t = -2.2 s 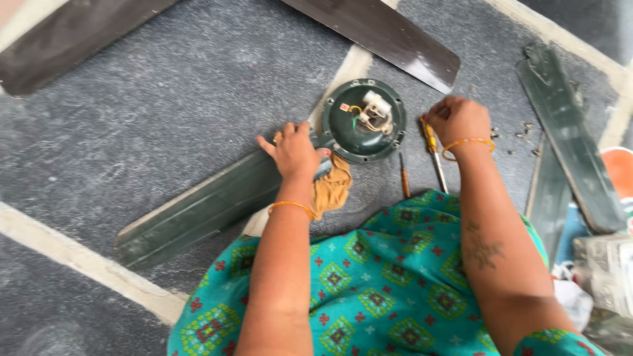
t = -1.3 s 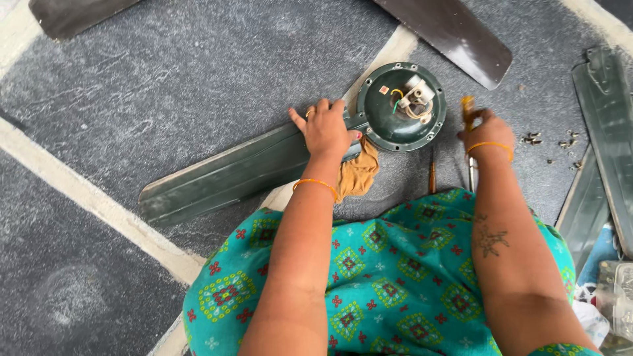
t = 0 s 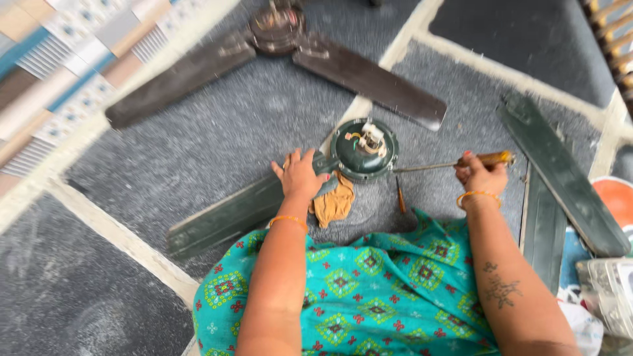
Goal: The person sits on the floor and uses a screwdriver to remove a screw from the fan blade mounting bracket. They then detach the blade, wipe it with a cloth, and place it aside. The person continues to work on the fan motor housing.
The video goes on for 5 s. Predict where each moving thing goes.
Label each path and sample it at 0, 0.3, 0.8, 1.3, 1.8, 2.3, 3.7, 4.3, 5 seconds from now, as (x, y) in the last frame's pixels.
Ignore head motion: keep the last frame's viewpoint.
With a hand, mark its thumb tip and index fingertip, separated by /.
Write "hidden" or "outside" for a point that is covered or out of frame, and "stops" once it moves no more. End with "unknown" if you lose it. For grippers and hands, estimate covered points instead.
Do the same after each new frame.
large amber-handled screwdriver: (460, 163) (463, 163) (464, 162) (455, 136) (373, 127) (361, 133) (355, 131) (352, 123) (356, 131)
left hand: (328, 178)/(313, 149) (318, 186)/(308, 158) (316, 197)/(304, 172) (306, 191)/(292, 167) (305, 200)/(290, 159) (298, 208)/(289, 160) (294, 210)/(288, 161) stops
right hand: (468, 153)/(479, 157) (476, 153)/(485, 158) (478, 150)/(491, 154) (455, 131)/(496, 104) (376, 132)/(400, 90) (367, 135)/(379, 101) (358, 136)/(360, 108) (345, 124)/(359, 113) (352, 127)/(358, 110)

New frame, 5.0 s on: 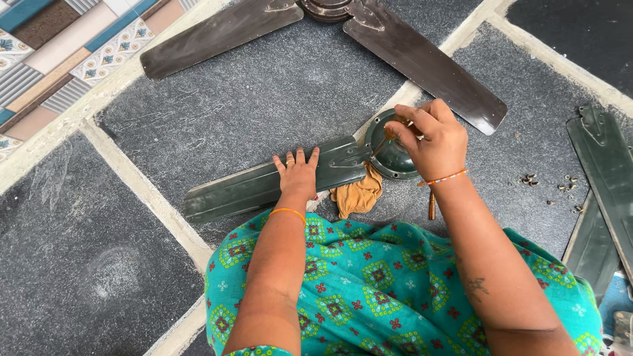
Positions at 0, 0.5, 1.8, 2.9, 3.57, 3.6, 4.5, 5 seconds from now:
right hand: (389, 127)/(399, 110) (393, 121)/(405, 105) (399, 122)/(403, 110) (411, 122)/(402, 103) (407, 128)/(403, 111) (407, 129)/(404, 112) (401, 132)/(406, 115) (395, 126)/(414, 112)

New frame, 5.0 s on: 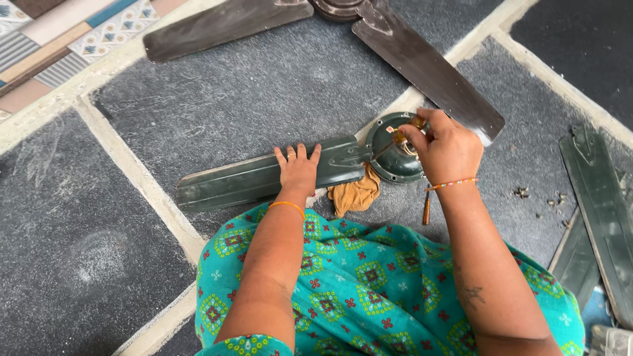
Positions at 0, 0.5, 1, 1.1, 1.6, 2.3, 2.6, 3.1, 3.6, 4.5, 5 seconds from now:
large amber-handled screwdriver: (399, 137) (396, 138) (391, 143) (391, 143) (389, 139) (389, 143) (394, 142) (389, 141) (392, 148) (403, 154) (401, 149)
right hand: (402, 127)/(422, 115) (397, 128)/(404, 116) (390, 137)/(386, 119) (391, 136)/(389, 122) (384, 144)/(386, 127) (392, 140)/(398, 124) (387, 136)/(405, 130) (388, 142)/(387, 117) (407, 150)/(395, 145) (422, 156)/(412, 153) (423, 151)/(412, 149)

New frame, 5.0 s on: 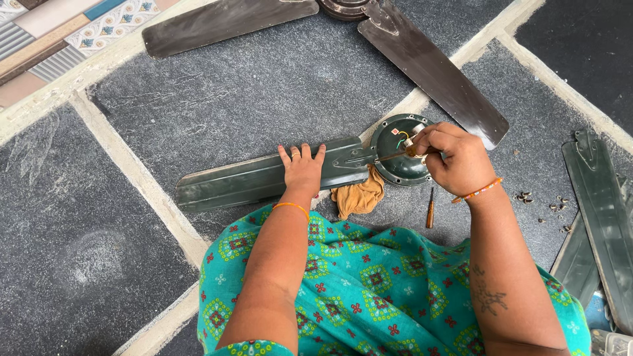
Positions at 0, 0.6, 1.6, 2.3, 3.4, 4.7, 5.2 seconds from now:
large amber-handled screwdriver: (410, 151) (408, 154) (394, 143) (399, 146) (404, 145) (393, 137) (396, 142)
right hand: (432, 154)/(422, 151) (423, 157)/(413, 151) (383, 147)/(392, 132) (392, 152)/(402, 139) (404, 150)/(410, 120) (386, 141)/(393, 124) (395, 144)/(401, 123)

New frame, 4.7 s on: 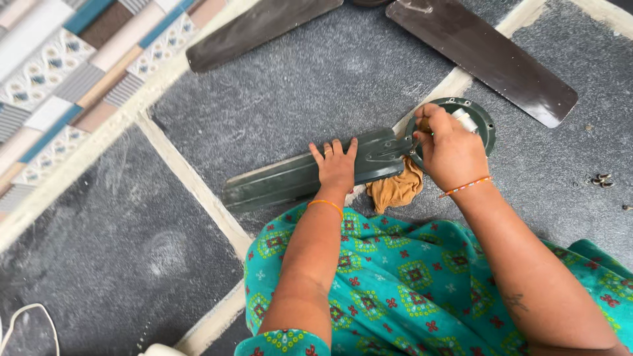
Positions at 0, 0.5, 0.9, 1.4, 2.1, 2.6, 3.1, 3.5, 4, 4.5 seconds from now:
large amber-handled screwdriver: (422, 129) (426, 134) (403, 163) (590, 160) (581, 180) (574, 174) (566, 169) (561, 164) (568, 165) (561, 168)
dark green fan blade: (310, 175) (307, 175) (296, 181) (293, 178) (304, 175) (305, 176) (304, 175) (303, 171) (301, 174) (307, 173)
left hand: (348, 179)/(353, 136) (348, 182)/(353, 139) (346, 179)/(351, 134) (358, 185)/(350, 126) (352, 194)/(354, 140) (345, 193)/(353, 145) (349, 189)/(358, 139) (353, 189)/(357, 137) stops
right hand: (416, 134)/(421, 115) (425, 136)/(429, 113) (399, 169)/(404, 154) (625, 171)/outside (579, 173)/(613, 168) (567, 173)/(599, 164) (557, 163)/(591, 155) (563, 149)/(600, 144) (576, 151)/(619, 146) (556, 159)/(587, 149)

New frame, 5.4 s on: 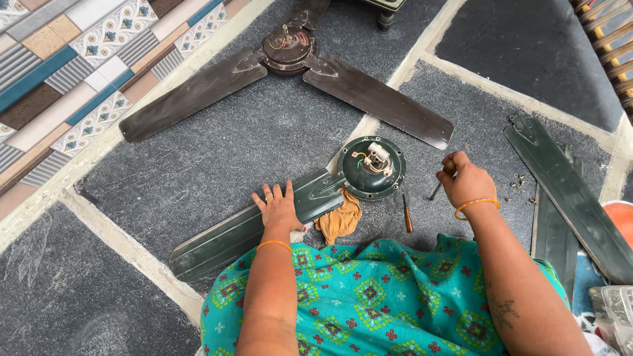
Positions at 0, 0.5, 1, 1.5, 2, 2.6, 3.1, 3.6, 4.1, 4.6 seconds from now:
large amber-handled screwdriver: (444, 175) (447, 166) (436, 153) (390, 176) (382, 182) (375, 189) (354, 170) (331, 180) stops
left hand: (303, 233)/(287, 179) (299, 233)/(292, 177) (296, 228)/(296, 171) (294, 229)/(295, 172) (297, 230)/(295, 174) (293, 227)/(293, 172) (287, 220)/(292, 173) (286, 216)/(293, 172) stops
right hand: (438, 175)/(449, 167) (444, 164)/(457, 157) (456, 157)/(468, 150) (399, 181)/(406, 171) (390, 187)/(398, 176) (386, 201)/(387, 189) (362, 166)/(363, 163) (339, 165)/(339, 158) (343, 162)/(344, 156) (344, 160)/(346, 155)

